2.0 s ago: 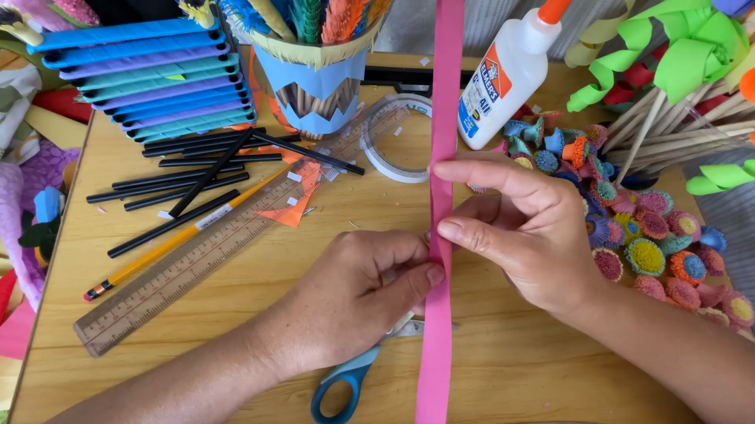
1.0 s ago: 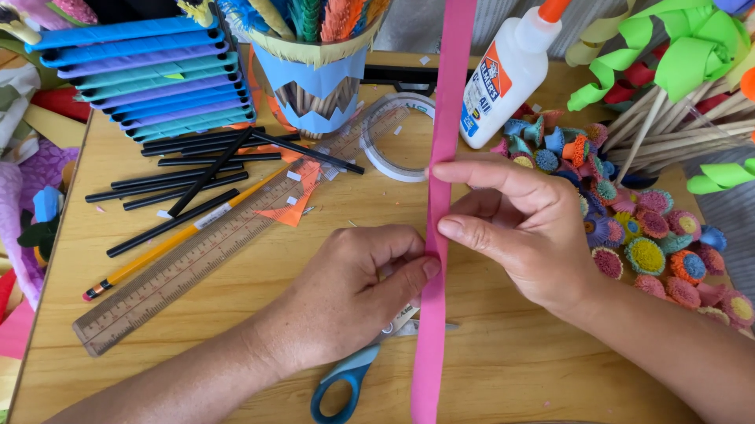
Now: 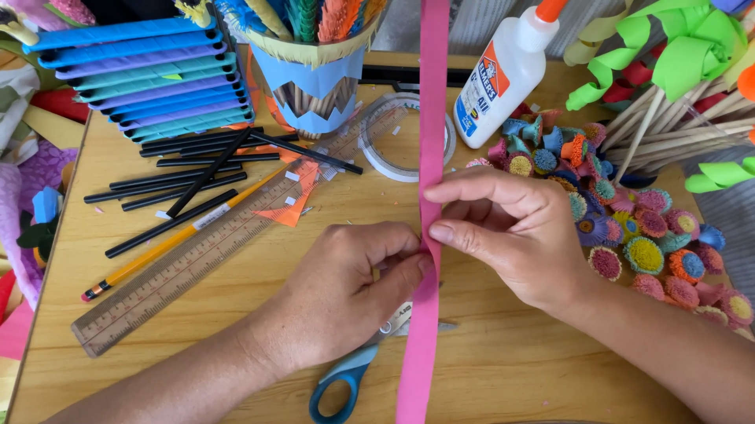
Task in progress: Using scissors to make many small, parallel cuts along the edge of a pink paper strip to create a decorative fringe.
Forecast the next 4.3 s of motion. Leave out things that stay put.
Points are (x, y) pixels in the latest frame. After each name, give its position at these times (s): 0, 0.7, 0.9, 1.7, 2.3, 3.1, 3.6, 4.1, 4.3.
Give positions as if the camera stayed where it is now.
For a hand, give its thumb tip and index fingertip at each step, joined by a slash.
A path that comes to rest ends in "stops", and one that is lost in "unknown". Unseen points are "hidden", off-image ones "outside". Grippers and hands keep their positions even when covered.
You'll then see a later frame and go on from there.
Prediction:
pink paper strip: (432, 141) (446, 129) (448, 125) (455, 105) (473, 91) (580, 258) (580, 306) (499, 304) (499, 303)
left hand: (425, 261)/(417, 290) (425, 258)/(413, 289) (425, 259)/(413, 291) (424, 253)/(410, 285) (413, 231)/(392, 265) (428, 259)/(422, 244) (417, 239)/(413, 227) (402, 228)/(403, 210) (401, 226)/(403, 210)
right hand: (435, 234)/(429, 197) (435, 226)/(434, 175) (437, 228)/(436, 178) (437, 231)/(441, 162) (446, 216)/(452, 189) (476, 221)/(474, 225) (470, 209)/(476, 208) (467, 211)/(470, 228) (466, 209)/(472, 226)

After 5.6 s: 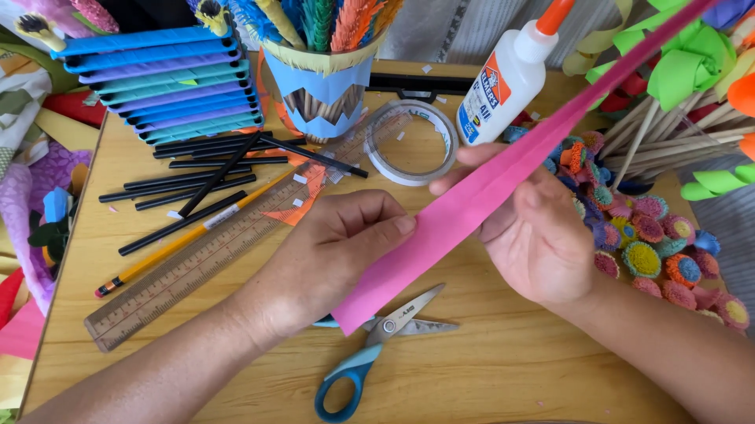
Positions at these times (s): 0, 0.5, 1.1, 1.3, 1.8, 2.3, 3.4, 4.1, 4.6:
pink paper strip: (545, 141) (566, 203) (561, 199) (565, 199) (571, 216) (571, 218) (579, 228) (576, 218) (571, 227)
left hand: (413, 221)/(407, 252) (403, 228)/(391, 211) (429, 244)/(416, 193) (414, 230)/(413, 191) (419, 223)/(407, 199) (421, 222)/(405, 204) (421, 238)/(418, 222) (411, 227)/(398, 222) (410, 216)/(398, 218)
right hand: (519, 194)/(463, 156) (452, 249)/(448, 199) (468, 236)/(460, 189) (471, 232)/(457, 186) (463, 227)/(450, 192) (461, 224)/(451, 197) (442, 235)/(451, 220) (457, 217)/(465, 209) (463, 222)/(478, 216)

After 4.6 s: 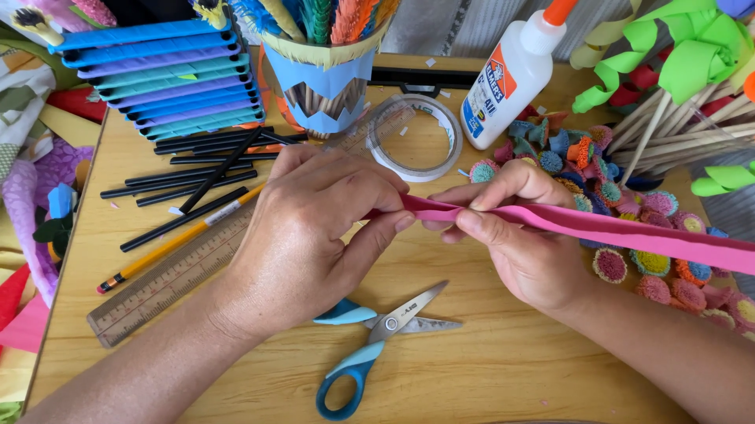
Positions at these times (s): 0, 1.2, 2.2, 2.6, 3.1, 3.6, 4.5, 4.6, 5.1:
pink paper strip: (578, 224) (584, 239) (585, 230) (584, 232) (580, 237) (581, 245) (596, 218) (595, 219) (596, 225)
left hand: (412, 212)/(400, 214) (410, 222)/(408, 233) (419, 223)/(406, 216) (417, 215)/(404, 219) (413, 213)/(400, 222) (411, 221)/(393, 198) (427, 232)/(409, 224) (430, 231)/(412, 229) (425, 225)/(407, 233)
right hand: (467, 219)/(482, 212) (434, 250)/(432, 219) (458, 220)/(469, 211) (463, 224)/(476, 214) (462, 228)/(475, 218) (464, 232)/(475, 221) (460, 232)/(470, 212) (457, 232)/(468, 214) (455, 233)/(468, 224)

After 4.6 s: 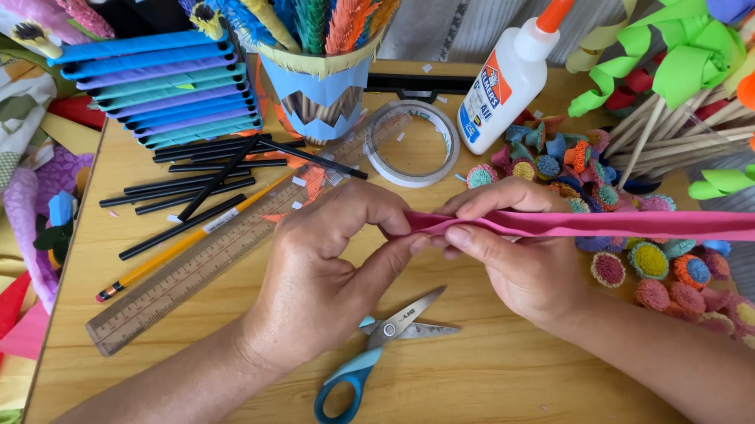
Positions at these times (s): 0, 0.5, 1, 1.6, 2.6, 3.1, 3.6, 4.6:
pink paper strip: (590, 225) (591, 231) (589, 230) (600, 221) (619, 232) (590, 233) (392, 286) (437, 271)
left hand: (425, 238)/(407, 236) (421, 232)/(403, 240) (414, 233)/(393, 219) (424, 239)/(427, 211) (426, 240)/(427, 242) (402, 214)/(394, 208) (382, 190)/(362, 172) (417, 137)/(419, 151)
right hand: (454, 237)/(465, 219) (452, 239)/(464, 229) (455, 240)/(470, 225) (457, 234)/(459, 217) (434, 250)/(436, 235) (438, 242)/(435, 175) (419, 269)/(420, 242) (427, 220)/(429, 181)

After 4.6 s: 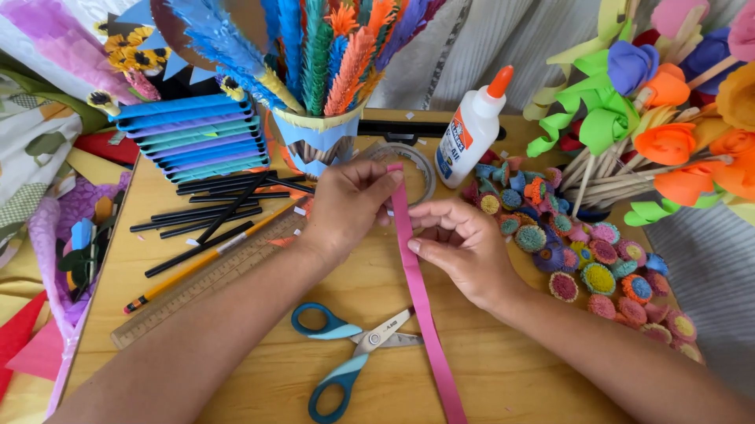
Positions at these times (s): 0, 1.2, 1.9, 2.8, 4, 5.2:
pink paper strip: (418, 289) (418, 279) (423, 273) (425, 265) (413, 227) (403, 236)
left hand: (399, 175)/(401, 186) (413, 200)/(415, 205) (419, 213)/(419, 218) (406, 189)/(411, 199) (410, 190)/(412, 198) (396, 174)/(399, 183)
right hand: (408, 244)/(409, 211) (417, 231)/(420, 187) (417, 231)/(426, 174) (411, 241)/(415, 198) (408, 245)/(413, 183) (410, 297)/(392, 296)

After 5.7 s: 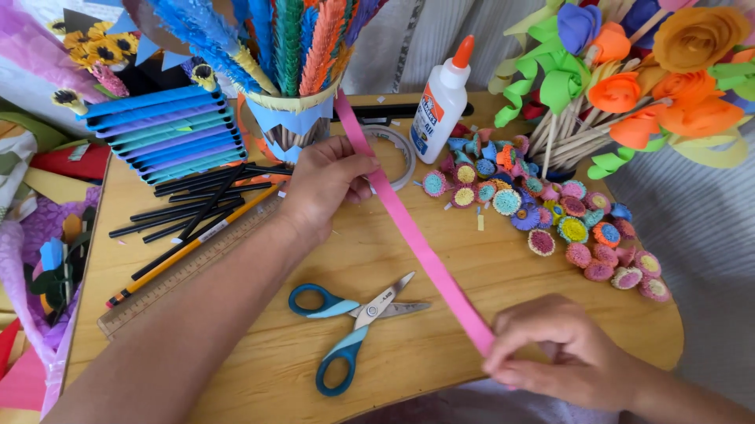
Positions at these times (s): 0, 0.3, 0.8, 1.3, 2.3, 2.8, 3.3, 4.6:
pink paper strip: (407, 226) (501, 244) (596, 282) (607, 233) (617, 208) (640, 205) (668, 208) (637, 202)
blue-handled scissors: (361, 316) (361, 316) (361, 316) (361, 316) (358, 320) (400, 271) (460, 214) (451, 221)
left hand: (376, 162)/(374, 160) (390, 159)/(392, 160) (474, 221)/(464, 211) (446, 193)/(445, 186) (333, 356)/(327, 333) (374, 304)/(363, 313) (455, 261)/(455, 212) (435, 268)/(445, 233)
right hand: (495, 375)/(487, 374) (683, 355)/(649, 365) (515, 303)/(515, 209) (462, 209)/(456, 179) (468, 198)/(475, 179) (491, 183)/(501, 172) (509, 178)/(518, 165) (492, 190)/(504, 178)

